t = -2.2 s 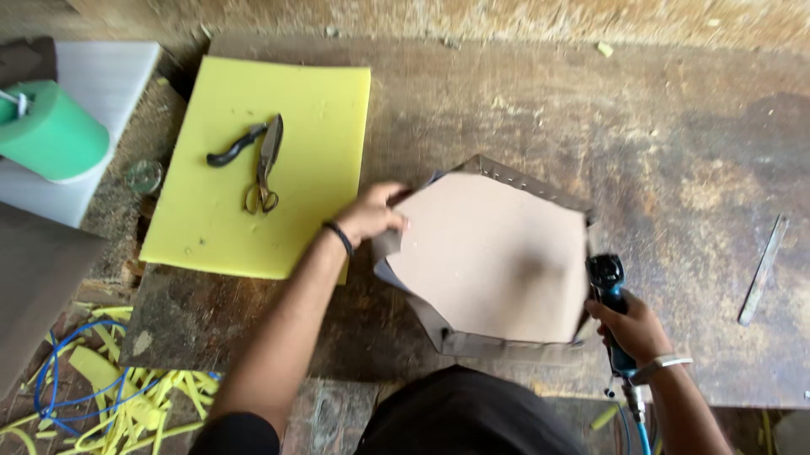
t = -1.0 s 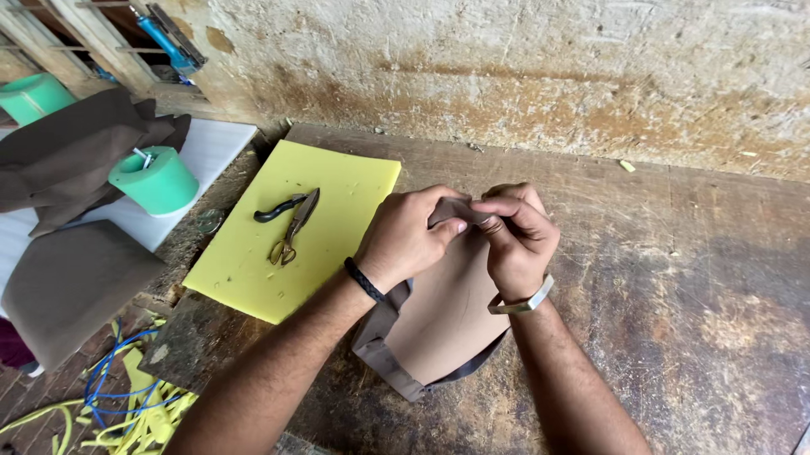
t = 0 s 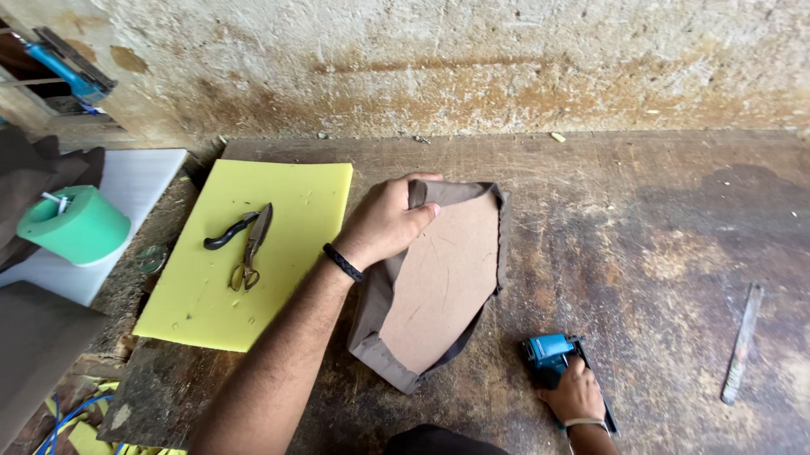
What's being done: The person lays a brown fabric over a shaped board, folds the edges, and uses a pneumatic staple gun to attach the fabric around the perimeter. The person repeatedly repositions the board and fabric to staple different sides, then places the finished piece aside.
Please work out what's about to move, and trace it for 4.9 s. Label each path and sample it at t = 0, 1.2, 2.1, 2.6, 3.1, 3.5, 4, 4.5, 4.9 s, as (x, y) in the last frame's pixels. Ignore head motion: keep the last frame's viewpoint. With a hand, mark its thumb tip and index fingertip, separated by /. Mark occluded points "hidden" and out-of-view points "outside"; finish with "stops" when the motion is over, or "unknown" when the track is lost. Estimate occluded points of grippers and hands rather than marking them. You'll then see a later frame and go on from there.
hexagonal board covered in brown fabric: (434, 281) (423, 292) (428, 291) (428, 276) (435, 289) (433, 292) (447, 271) (453, 262) (440, 265)
blue pneumatic staple gun: (566, 373) (493, 313) (492, 274) (463, 335) (498, 298) (476, 331) (450, 368) (547, 339) (573, 374)
left hand: (433, 210)/(432, 183) (404, 183)/(461, 168) (438, 221)/(419, 188) (384, 253)/(399, 189) (424, 269)/(409, 202) (406, 317)/(384, 245) (405, 341)/(385, 260) (407, 334)/(392, 263) (404, 253)/(384, 225)
right hand: (538, 390)/(575, 361) (476, 328)/(484, 280) (479, 294)/(488, 265) (463, 358)/(475, 349) (496, 323)/(511, 303) (478, 361)/(495, 348) (453, 394)/(460, 371) (530, 354)/(551, 349) (551, 374)/(563, 346)

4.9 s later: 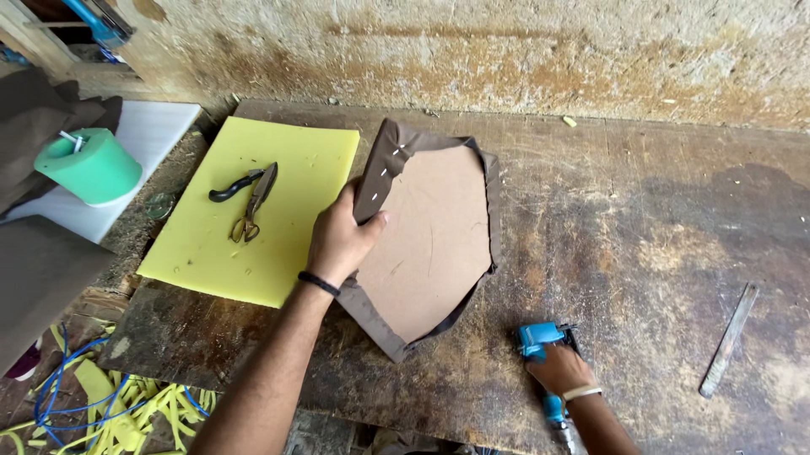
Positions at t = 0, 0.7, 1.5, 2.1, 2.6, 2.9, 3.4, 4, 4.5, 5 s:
hexagonal board covered in brown fabric: (424, 234) (413, 275) (419, 260) (422, 249) (431, 271) (436, 295) (453, 304) (474, 296) (485, 297) (474, 301)
blue pneumatic staple gun: (551, 360) (554, 352) (554, 352) (554, 352) (563, 359) (569, 264) (583, 224) (572, 254) (610, 222) (612, 218)
left hand: (390, 217)/(374, 189) (295, 249)/(339, 249) (429, 149)/(463, 179) (455, 171)/(466, 163) (447, 190)/(459, 178) (452, 220)/(466, 205) (472, 230)/(480, 207) (479, 212)/(465, 215) (487, 223)/(491, 195) (472, 228)/(471, 223)
right hand: (530, 357)/(546, 333) (441, 200)/(465, 168) (470, 171)/(460, 190) (452, 194)/(440, 212) (532, 370)/(568, 346) (553, 282)/(558, 282) (561, 238)/(551, 240) (545, 288)/(550, 294) (574, 241)/(582, 251) (570, 240)/(559, 243)

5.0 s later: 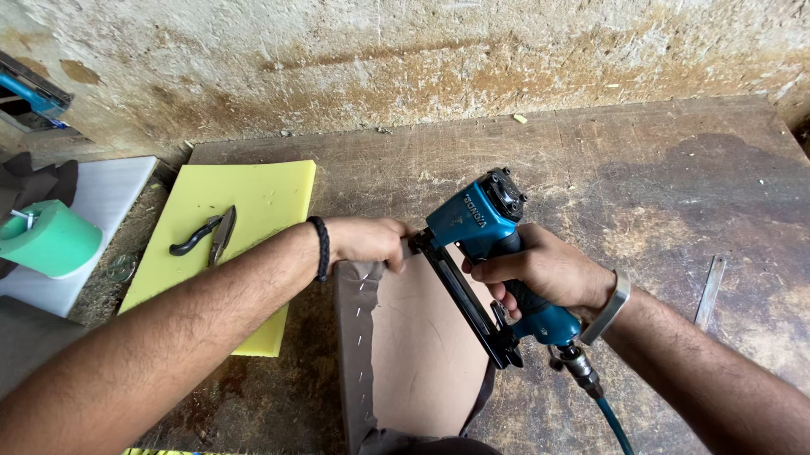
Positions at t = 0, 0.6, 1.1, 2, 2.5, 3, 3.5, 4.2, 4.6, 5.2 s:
hexagonal board covered in brown fabric: (415, 341) (421, 349) (381, 338) (411, 333) (383, 308) (424, 280) (398, 250) (365, 267) (358, 269) (354, 261)
blue pneumatic staple gun: (491, 263) (478, 280) (535, 313) (548, 360) stops
left hand: (399, 268)/(406, 258) (393, 204)/(408, 214) (281, 232)/(305, 237) (290, 343)/(296, 369) (362, 341)/(403, 355) (385, 323)/(418, 324) (323, 297)/(392, 201) (306, 293)/(365, 215) (352, 230)/(342, 158) (311, 285)/(361, 219)
right hand: (479, 277)/(474, 277) (471, 289)/(459, 284) (521, 320)/(529, 309) (469, 284)/(496, 278) (316, 288)/(281, 252) (406, 269)/(371, 244) (446, 241)/(431, 255) (414, 209)/(405, 249) (400, 219)/(393, 251) (407, 225)/(398, 266)

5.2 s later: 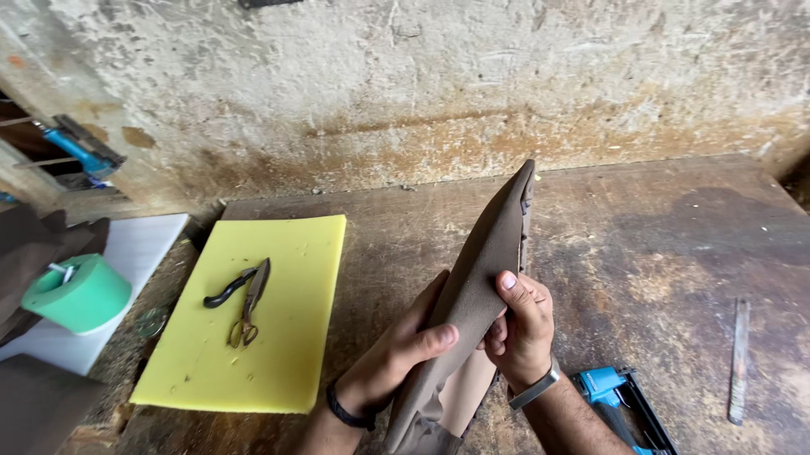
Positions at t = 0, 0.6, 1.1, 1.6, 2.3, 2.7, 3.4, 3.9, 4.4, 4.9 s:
hexagonal board covered in brown fabric: (466, 310) (459, 307) (474, 299) (491, 297) (484, 300) (480, 300) (470, 299) (471, 305) (474, 295) (404, 267)
blue pneumatic staple gun: (618, 404) (618, 404) (617, 408) (630, 326) (657, 242) (637, 254) (587, 286) (556, 317) (572, 345) (649, 387)
left hand: (449, 331)/(464, 271) (481, 253)/(485, 211) (495, 265)/(519, 187) (508, 254)/(535, 178) (512, 260)/(536, 180) (502, 258)/(530, 181) (483, 265)/(522, 176) (516, 238)/(518, 183) (517, 235)/(516, 176) (384, 249)/(387, 205)
right hand: (512, 276)/(500, 315) (496, 260)/(489, 293) (584, 419)/(609, 389) (615, 345)/(620, 347) (631, 267)/(629, 255) (616, 282)/(613, 273) (578, 314)/(574, 302) (549, 361)/(550, 348) (566, 392)/(575, 387) (635, 409)/(655, 377)

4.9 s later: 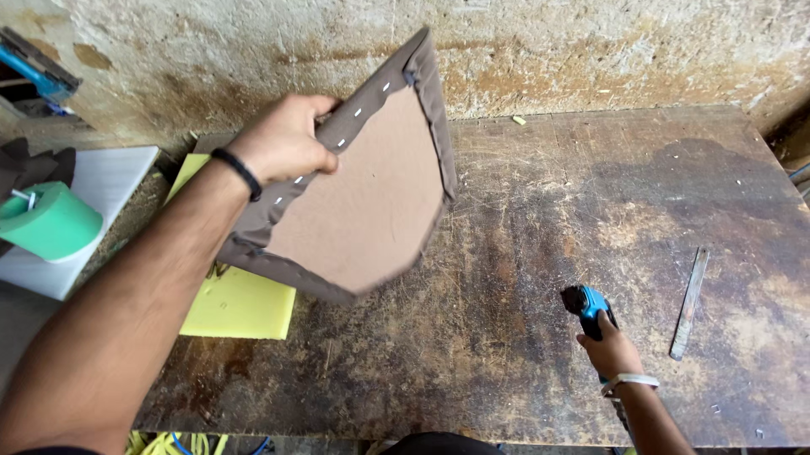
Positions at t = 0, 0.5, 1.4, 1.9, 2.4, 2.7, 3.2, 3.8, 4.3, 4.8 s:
hexagonal board covered in brown fabric: (354, 190) (418, 300) (410, 286) (416, 280) (414, 283) (413, 286) (386, 322) (162, 302) (35, 347) (8, 322)
blue pneumatic staple gun: (595, 322) (597, 344) (609, 344) (609, 344) (609, 344) (609, 344) (609, 344) hidden hidden hidden
left hand: (333, 169)/(339, 125) (431, 420)/(429, 371) (395, 283)/(381, 251) (395, 253)/(378, 225) (371, 309)/(352, 288) (375, 348)/(351, 338) (309, 355)/(328, 369) (95, 383)/(130, 369) (3, 410)/(21, 408) (5, 392)/outside
right hand: (579, 339)/(601, 313) (557, 342)/(564, 333) (418, 282)/(432, 247) (405, 268)/(429, 231) (462, 300)/(493, 282) (456, 307)/(497, 291) (456, 321)/(466, 329) (204, 288)/(228, 279) (195, 361)/(195, 364) (265, 435)/(267, 435)

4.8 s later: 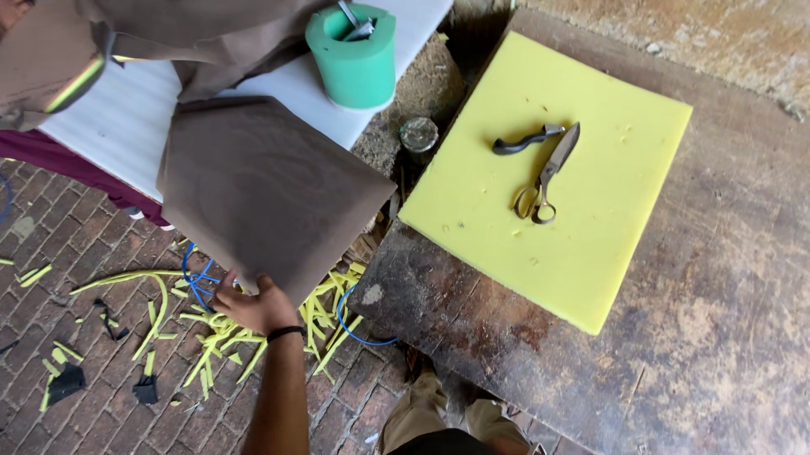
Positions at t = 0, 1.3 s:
left hand: (262, 282)/(236, 275) (420, 347)/(419, 339)
right hand: (485, 444)/(480, 439) (505, 424)/(496, 408)

